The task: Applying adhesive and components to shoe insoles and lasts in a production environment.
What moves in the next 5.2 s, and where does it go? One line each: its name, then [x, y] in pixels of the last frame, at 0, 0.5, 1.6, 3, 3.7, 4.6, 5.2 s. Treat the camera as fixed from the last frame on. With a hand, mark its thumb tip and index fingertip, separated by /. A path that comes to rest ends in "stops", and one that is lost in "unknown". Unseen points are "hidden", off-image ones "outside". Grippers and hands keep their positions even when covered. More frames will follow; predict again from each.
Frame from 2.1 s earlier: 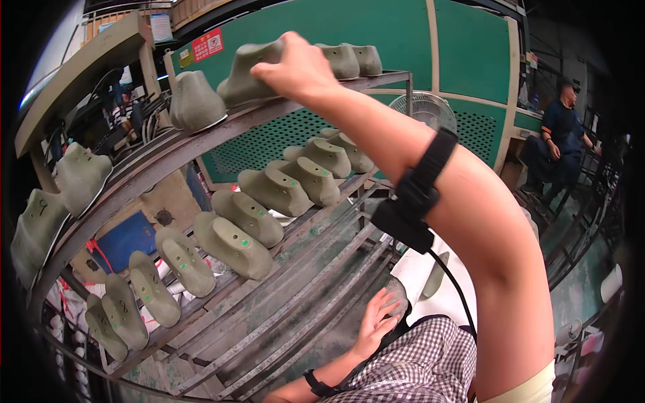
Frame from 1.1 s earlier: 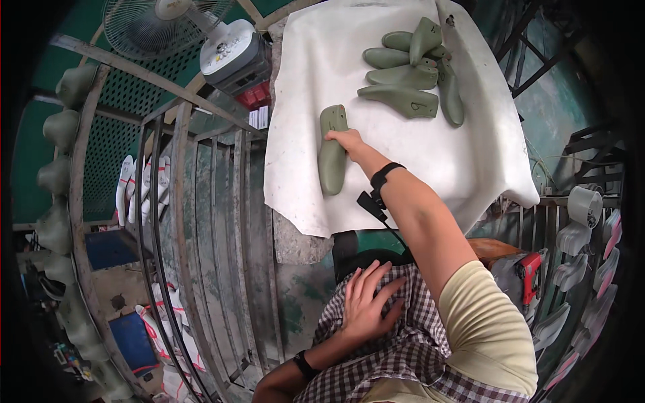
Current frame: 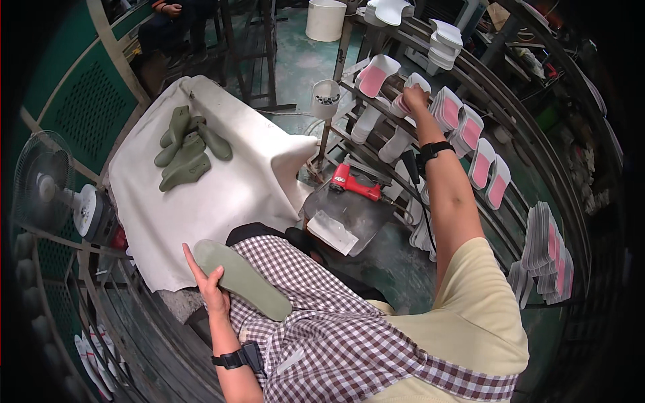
green shoe last: [244, 280] [239, 281] [237, 291] [238, 295] [235, 293] hidden hidden
white and pink insole: [413, 93] [415, 78] [241, 269] [246, 276] [244, 272] hidden hidden
red pneumatic staple gun: [354, 184] [354, 184] [354, 184] [274, 236] [330, 207] hidden hidden
left hand: [222, 268]/[190, 243] [215, 271]/[189, 248] [253, 281]/[233, 255] [256, 289]/[226, 246] [251, 282]/[221, 246] unknown
right hand: [404, 87]/[415, 84] [400, 86]/[410, 73] [269, 305]/[248, 275] [282, 251]/[269, 234] [334, 222]/[327, 210] unknown

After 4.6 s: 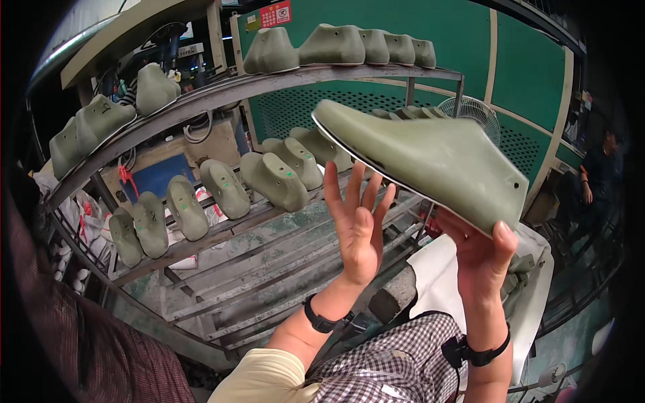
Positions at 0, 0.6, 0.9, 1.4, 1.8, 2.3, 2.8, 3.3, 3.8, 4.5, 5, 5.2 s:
green shoe last: [497, 284] [497, 284] [497, 284] [480, 291] [484, 297] [435, 361] [447, 353] [440, 352] [438, 353] stops
left hand: [374, 212]/[336, 165] [404, 319]/[410, 293] [430, 353]/[436, 349] [458, 333]/[469, 322] [459, 327]/[465, 316] [456, 332]/[463, 329] [465, 315]/[469, 310] [461, 334]/[471, 314] [450, 355]/[464, 342] [449, 355]/[465, 340] [446, 361]/[470, 333] [446, 361]/[470, 331]
right hand: [500, 222]/[471, 185] [321, 72]/[345, 53] [507, 269]/[512, 268] [476, 307]/[488, 295] [481, 300]/[482, 304] [529, 364]/[543, 359] unknown

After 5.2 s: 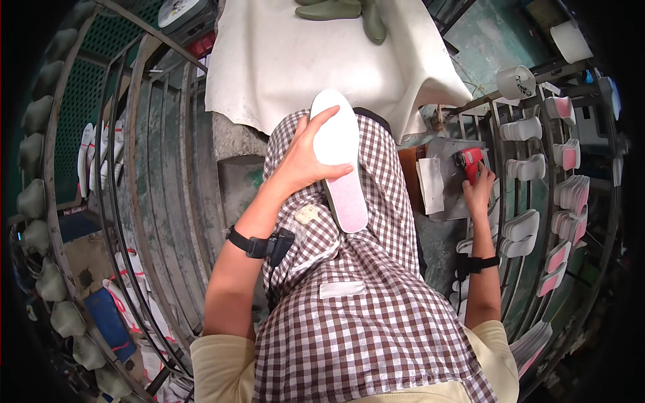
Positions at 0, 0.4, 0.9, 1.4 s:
green shoe last: [328, 184] [328, 182] [329, 189] [316, 176]
red pneumatic staple gun: [472, 165] [471, 148] [390, 148] [449, 154]
left hand: [347, 169]/[337, 109] [347, 168]/[335, 106] [349, 174]/[338, 113] [337, 146]/[322, 100]
right hand: [465, 178]/[476, 159] [460, 158]/[469, 149] [392, 173]/[390, 145] [447, 171]/[446, 153]

